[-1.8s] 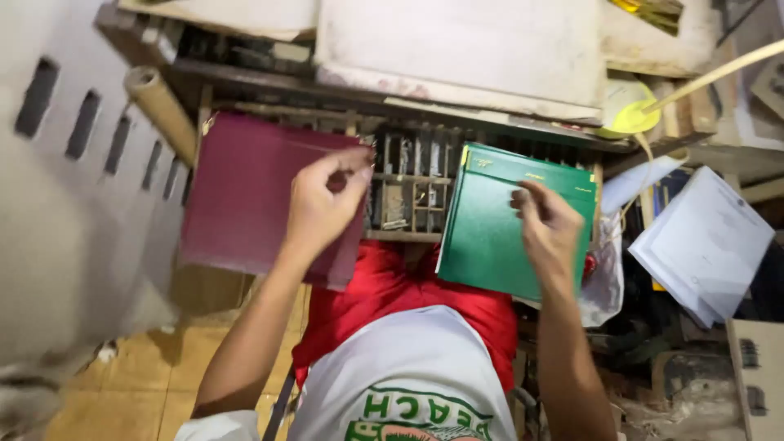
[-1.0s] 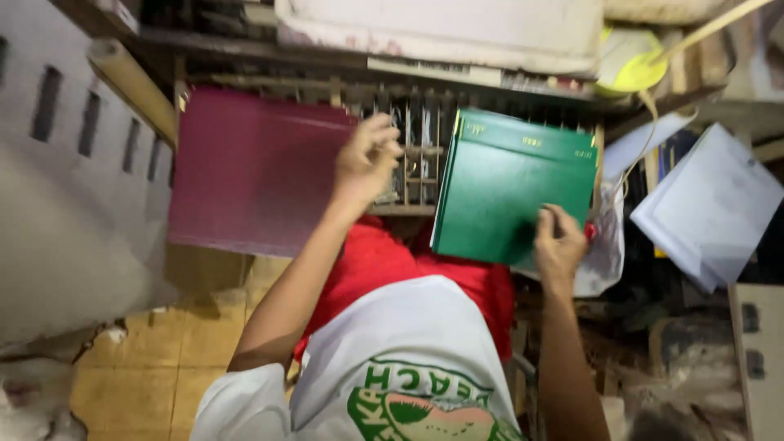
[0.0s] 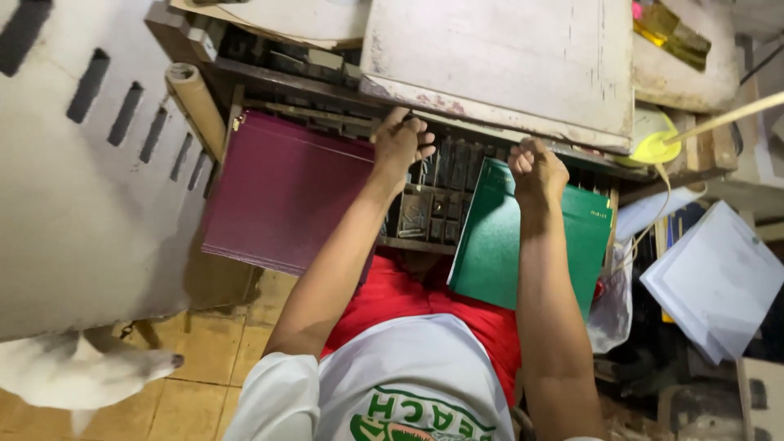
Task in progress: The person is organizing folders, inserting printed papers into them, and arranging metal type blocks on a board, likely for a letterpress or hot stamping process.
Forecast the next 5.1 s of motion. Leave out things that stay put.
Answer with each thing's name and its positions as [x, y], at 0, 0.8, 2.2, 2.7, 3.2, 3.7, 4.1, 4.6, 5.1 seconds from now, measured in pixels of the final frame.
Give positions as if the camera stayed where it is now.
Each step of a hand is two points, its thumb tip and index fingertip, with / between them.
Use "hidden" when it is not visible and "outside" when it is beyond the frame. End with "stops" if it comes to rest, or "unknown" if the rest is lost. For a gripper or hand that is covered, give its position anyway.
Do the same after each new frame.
cardboard sheet with rows of metal type: [468, 127] [474, 132] [487, 164] [530, 214] [679, 335] [718, 336] [547, 209] [517, 96] [509, 73]
left hand: [412, 123]/[407, 105] [406, 144]/[408, 137] [412, 179]/[415, 140] [453, 235]/[468, 176] [555, 332]/[588, 259] [529, 322]/[565, 228] [419, 246]/[435, 160] [393, 177]/[381, 103] [406, 177]/[372, 85]
right hand: [525, 143]/[528, 145] [530, 180]/[532, 182] [536, 172]/[534, 148] [567, 248]/[570, 222] [733, 408]/[732, 382] outside/[760, 331] [641, 247]/[622, 204] [631, 208]/[626, 146] [577, 230]/[612, 170]

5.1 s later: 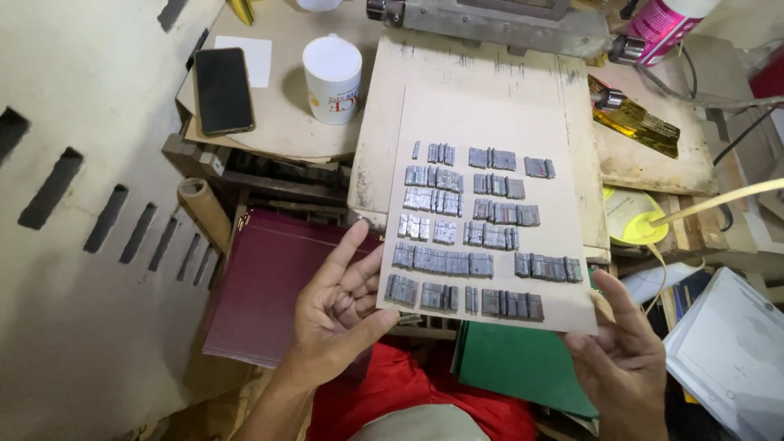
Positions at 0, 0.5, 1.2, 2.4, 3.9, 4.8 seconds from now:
cardboard sheet with rows of metal type: [484, 208] [482, 168] [483, 156] [484, 151] [503, 213] [503, 213]
left hand: [393, 315]/[358, 226] [400, 262]/[340, 195] [401, 251]/[343, 190] [402, 240]/[344, 182] [356, 276]/[342, 253] [386, 269]/[382, 259]
right hand: [572, 341]/[599, 275] [562, 285]/[586, 240] [559, 267]/[591, 234] [559, 260]/[594, 230] [685, 382]/[682, 376] [689, 349]/[704, 354]

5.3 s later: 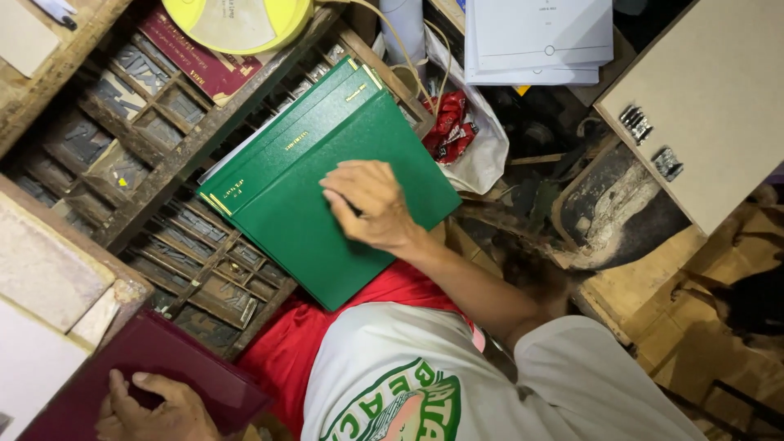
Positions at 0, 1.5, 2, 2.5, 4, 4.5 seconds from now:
left hand: [128, 377]/[113, 373] [107, 382]/[85, 376] [109, 380]/[89, 375] [107, 384]/[72, 385] [122, 378]/[90, 376] [112, 385]/[89, 379]
right hand: [330, 195]/[324, 187] [297, 184]/[291, 177] [302, 184]/[292, 172] [81, 98]/[64, 16] outside outside

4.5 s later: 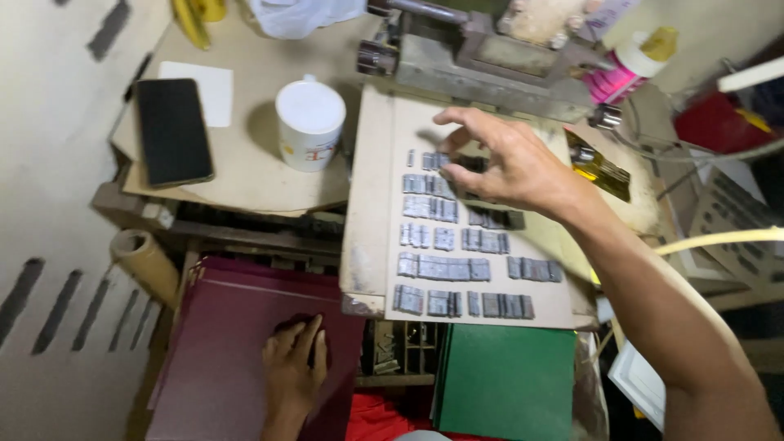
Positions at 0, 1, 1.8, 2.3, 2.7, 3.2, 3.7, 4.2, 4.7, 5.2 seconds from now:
metal type holder with black knobs: [492, 78] [492, 78] [492, 84] [497, 82] [500, 84] [498, 88] [503, 94] [540, 39] [540, 73] [540, 73]
small metal type piece: [445, 162] [545, 219] stops
left hand: [321, 336]/[318, 319] [365, 41]/outside outside/[385, 27] [404, 27]/outside outside outside outside/[379, 68] outside [421, 94]/[424, 97] [496, 204]/[492, 209]
right hand: [445, 177]/[434, 124] [602, 173]/[606, 136] [606, 49]/[595, 86] [610, 55]/[597, 58] [612, 56]/[599, 55] [600, 62]/[596, 61] [619, 46]/[600, 62] outside [644, 168]/[624, 174] [538, 228]/[549, 244]

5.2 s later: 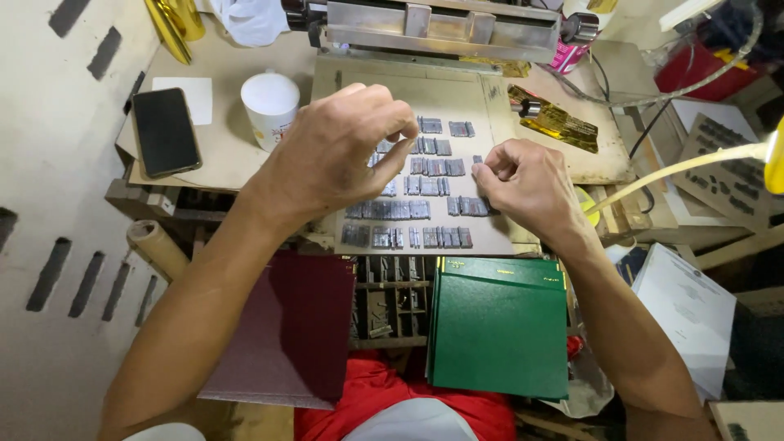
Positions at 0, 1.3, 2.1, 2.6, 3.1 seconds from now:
small metal type piece: [478, 162] [433, 147] [438, 80] [441, 40] [441, 40]
left hand: [406, 138]/[400, 140] [427, 156]/[445, 143] [336, 128]/[337, 103] [333, 131]/[336, 111] [330, 129]/[335, 112]
right hand: [476, 170]/[487, 183] [439, 162]/[423, 145] [439, 35]/[434, 38] [408, 126]/[396, 118] [388, 134]/[369, 100]

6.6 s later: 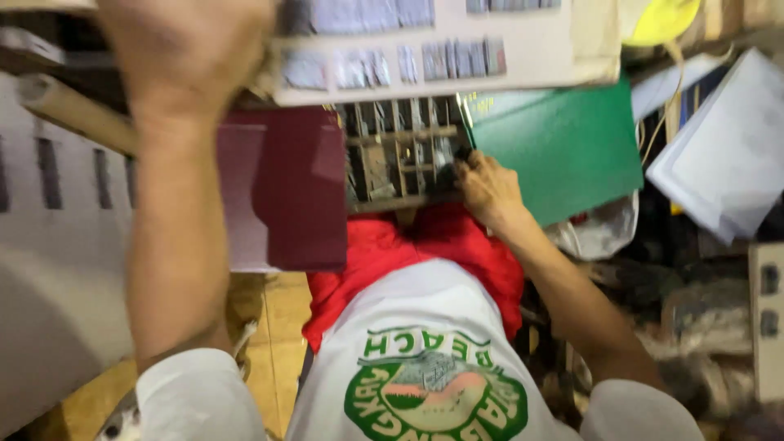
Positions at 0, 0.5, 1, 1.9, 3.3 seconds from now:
stack of green folders: [551, 153] [553, 185] stops
right hand: [459, 180]/[458, 173] [440, 233]/[438, 237] unknown

